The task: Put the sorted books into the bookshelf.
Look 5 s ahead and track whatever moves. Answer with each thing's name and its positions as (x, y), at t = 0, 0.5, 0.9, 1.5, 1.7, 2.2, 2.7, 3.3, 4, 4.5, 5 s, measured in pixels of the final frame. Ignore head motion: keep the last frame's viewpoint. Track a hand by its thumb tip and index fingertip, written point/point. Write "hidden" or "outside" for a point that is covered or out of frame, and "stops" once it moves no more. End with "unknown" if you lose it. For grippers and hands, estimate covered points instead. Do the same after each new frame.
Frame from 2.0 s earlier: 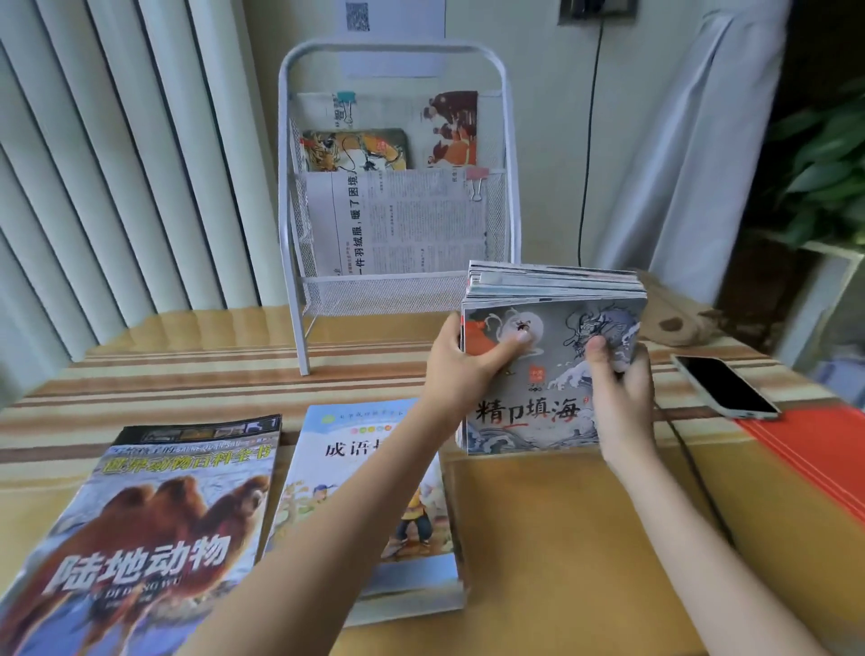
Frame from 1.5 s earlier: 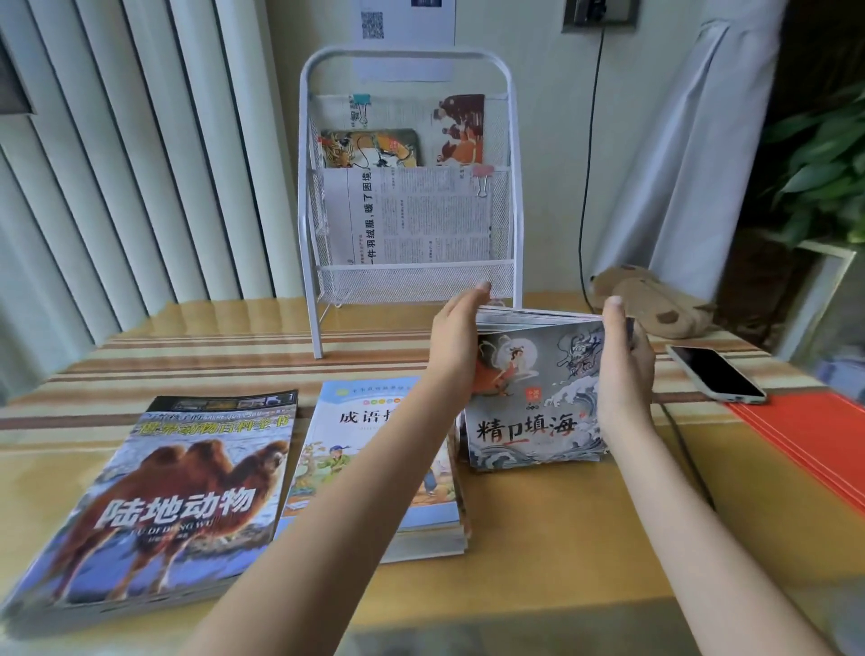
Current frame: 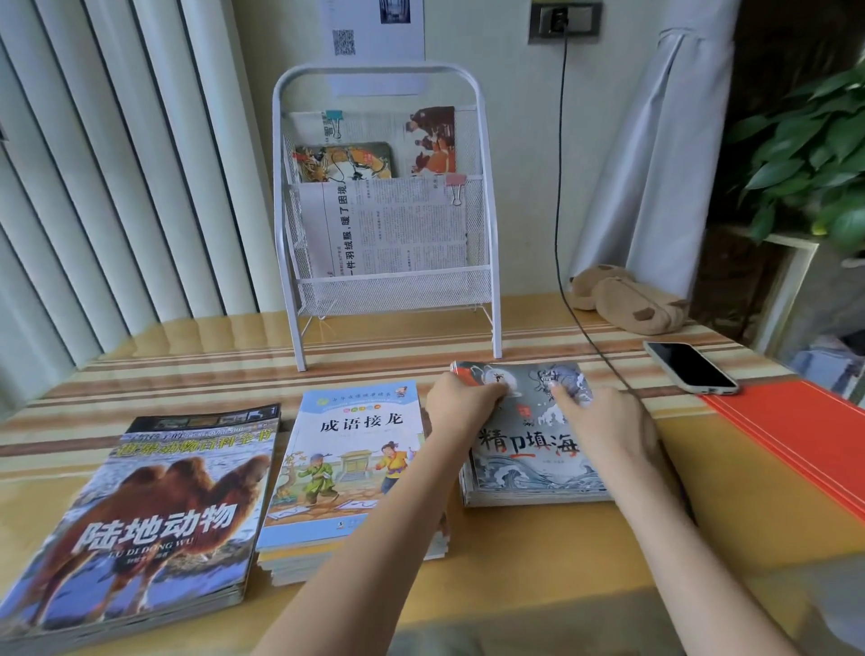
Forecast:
white mesh book rack: (389, 223) (389, 223) (386, 208) (377, 205) stops
zodiac picture book with dragon cover: (345, 164) (345, 164) (345, 164) (345, 164) (345, 164) (345, 164) (334, 167) (345, 83) (368, 442) (292, 402) (547, 423)
left hand: (503, 388)/(483, 400) (471, 323)/(443, 320) (305, 239)/(274, 250) (272, 216)/(269, 238) (266, 229)/(262, 251) (275, 222)/(252, 229) (283, 167)/(277, 161) (292, 99)/(297, 115) (306, 450)/(304, 408) (245, 416)/(221, 376) (496, 420)/(486, 392)
right hand: (557, 378)/(586, 416) (519, 351)/(538, 340) (460, 241)/(498, 224) (496, 204)/(495, 247) (507, 211)/(506, 257) (482, 204)/(499, 185) (357, 167)/(394, 158) (389, 44)/(388, 44) (388, 414)/(428, 357) (338, 359)/(361, 307) (580, 390)/(602, 366)

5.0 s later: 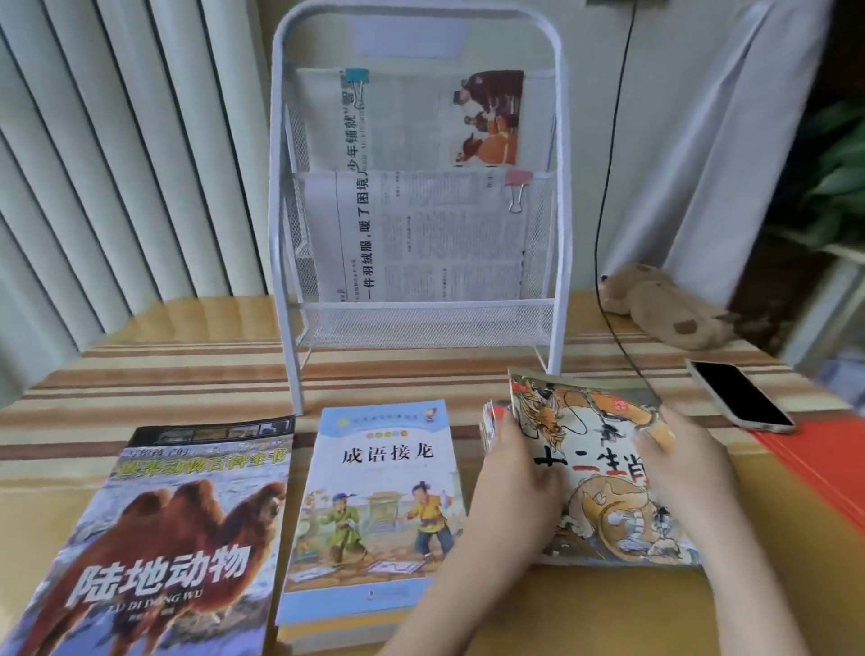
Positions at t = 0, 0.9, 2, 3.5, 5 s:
zodiac picture book with dragon cover: (601, 473) (583, 465) stops
stack of blue idiom books: (378, 511) (389, 515) (393, 503) (360, 199) (329, 242)
left hand: (545, 468)/(532, 430) (348, 447)/(337, 445) (366, 420)/(359, 425) (352, 160)/(325, 149) (246, 387)/(194, 342)
right hand: (636, 432)/(660, 403) (404, 445)/(446, 403) (416, 462)/(440, 427) (374, 175)/(405, 152) (277, 439)/(313, 389)

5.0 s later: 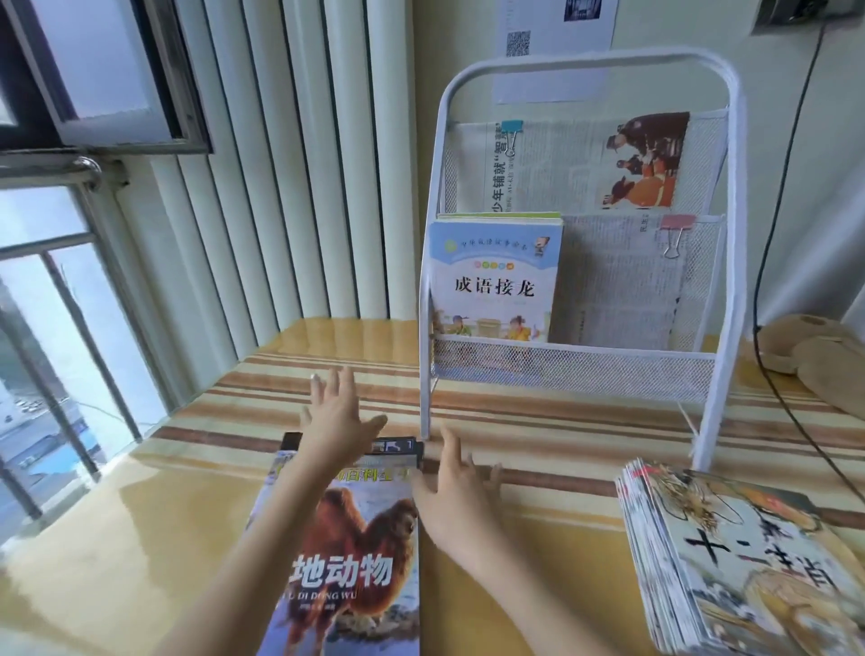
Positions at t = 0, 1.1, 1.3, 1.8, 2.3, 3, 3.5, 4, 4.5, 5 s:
stack of animal books with camel cover: (345, 555) (357, 457) (398, 438) (419, 451) (434, 426) (699, 186) (678, 216) (644, 270) (636, 294) (648, 288)
left hand: (383, 409)/(343, 363) (325, 385)/(303, 367) (366, 395)/(344, 362) (401, 395)/(366, 377) (409, 357)/(384, 342) (687, 85)/(608, 105) (662, 152)/(605, 159) (625, 183)/(586, 126) (592, 256)/(582, 165) (610, 339)/(588, 260)
right hand: (412, 465)/(444, 420) (386, 419)/(416, 400) (428, 403)/(448, 380) (439, 409)/(449, 402) (458, 370)/(485, 371) (751, 106)/(740, 112) (719, 160)/(721, 156) (709, 190)/(772, 141) (609, 235)/(616, 176) (617, 367)/(643, 301)

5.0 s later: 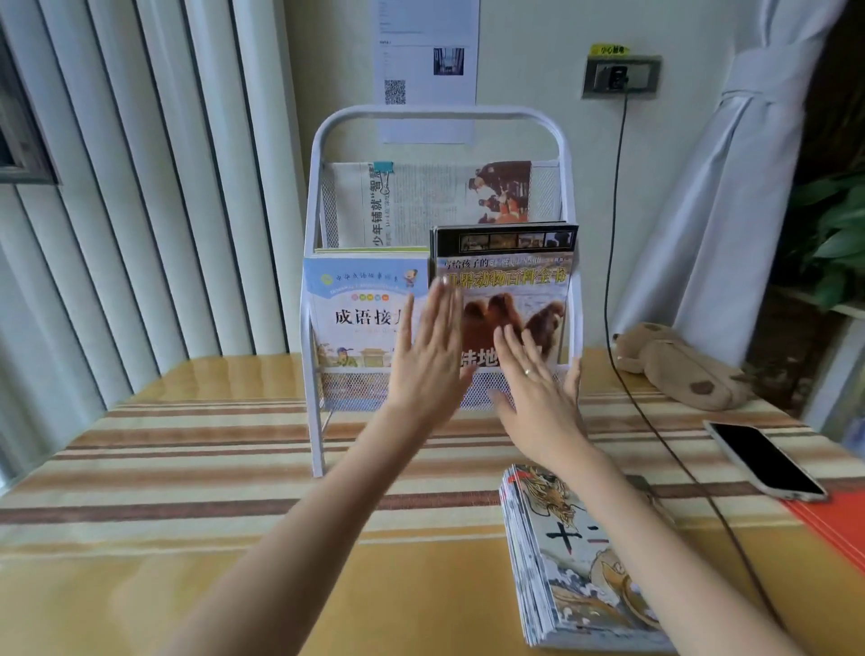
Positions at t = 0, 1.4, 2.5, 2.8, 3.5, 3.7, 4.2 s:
zodiac picture book with dragon cover: (581, 555) (619, 516) (433, 146) (400, 159) (393, 228) stops
left hand: (479, 359)/(453, 289) (583, 471)/(539, 429) (416, 139)/(378, 111) (397, 157)/(365, 137) (365, 199)/(360, 185) (366, 221)/(361, 189) (362, 234)/(370, 190)
right hand: (487, 383)/(502, 323) (649, 471)/(675, 472) (481, 50)/(493, 73) (434, 95)/(449, 102) (424, 228)/(462, 211) (429, 231)/(441, 208) (425, 197)/(454, 201)

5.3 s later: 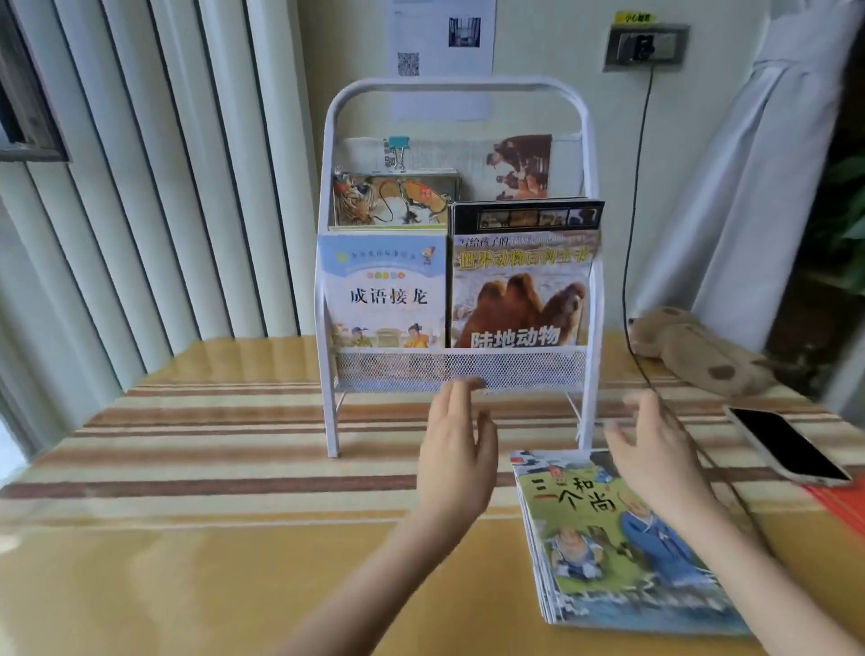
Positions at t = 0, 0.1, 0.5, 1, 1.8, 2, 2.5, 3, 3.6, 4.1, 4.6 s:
stack of picture books with green monk cover: (619, 541) (619, 541) (649, 551) (659, 524) (544, 471) (546, 472) (493, 262) (517, 132) (525, 178) (509, 190) (519, 189)
left hand: (483, 411)/(488, 385) (506, 475)/(495, 449) (540, 478)/(547, 484) (592, 454)/(562, 429) (516, 477)/(484, 437) (526, 488)/(485, 440) (468, 300)/(418, 245) (505, 148)/(477, 132) (500, 196)/(496, 152) (454, 208)/(477, 168) (450, 195)/(468, 163)
right hand: (610, 422)/(625, 407) (620, 468)/(645, 460) (635, 492)/(658, 480) (642, 469)/(676, 452) (565, 475)/(558, 433) (560, 465)/(559, 433) (522, 272)/(514, 256) (526, 118)/(553, 107) (540, 134)/(558, 107) (515, 211)/(525, 170) (449, 186)/(478, 165)

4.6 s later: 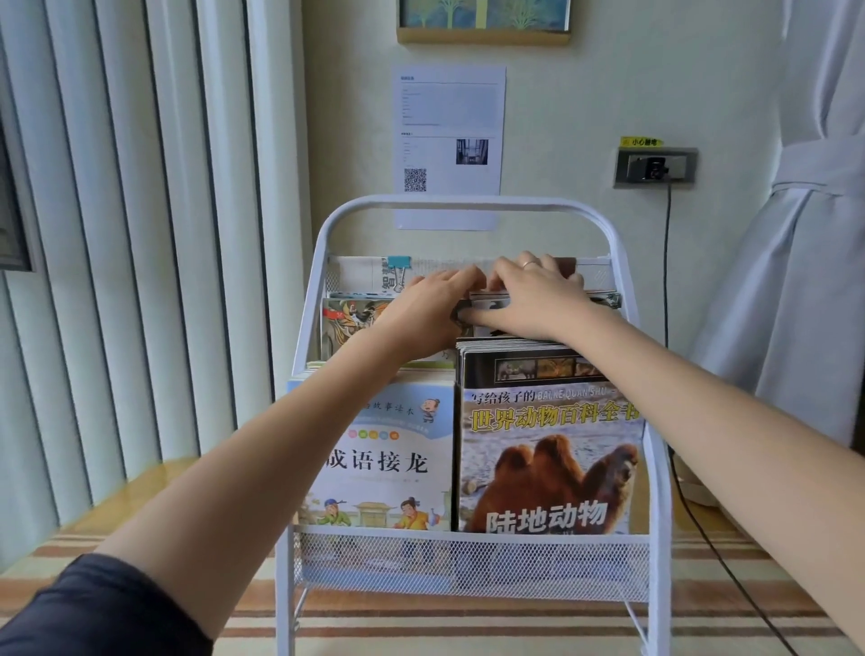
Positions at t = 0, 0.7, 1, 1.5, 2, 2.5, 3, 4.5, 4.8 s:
zodiac picture book with dragon cover: (358, 325) (414, 332) (412, 333) (423, 334) (359, 329) (348, 328) (347, 328) (379, 335) (379, 335)
stack of picture books with green monk cover: (541, 318) (539, 316) (543, 317) (548, 316) (542, 316) (547, 316) (543, 317) (561, 319) (561, 319)
left hand: (457, 319)/(478, 284) (434, 331)/(433, 278) (434, 340)/(432, 292) (440, 331)/(445, 280) (453, 330)/(475, 283) (434, 324)/(454, 294) (439, 310)/(417, 294) (402, 342)/(364, 397) (400, 349)/(365, 400)
right hand: (457, 313)/(490, 287) (451, 318)/(484, 273) (478, 315)/(486, 292) (642, 251)/(641, 277) (623, 288)/(584, 338) (456, 323)/(463, 301) (447, 324)/(474, 294) (448, 351)/(445, 336) (451, 343)/(445, 348)

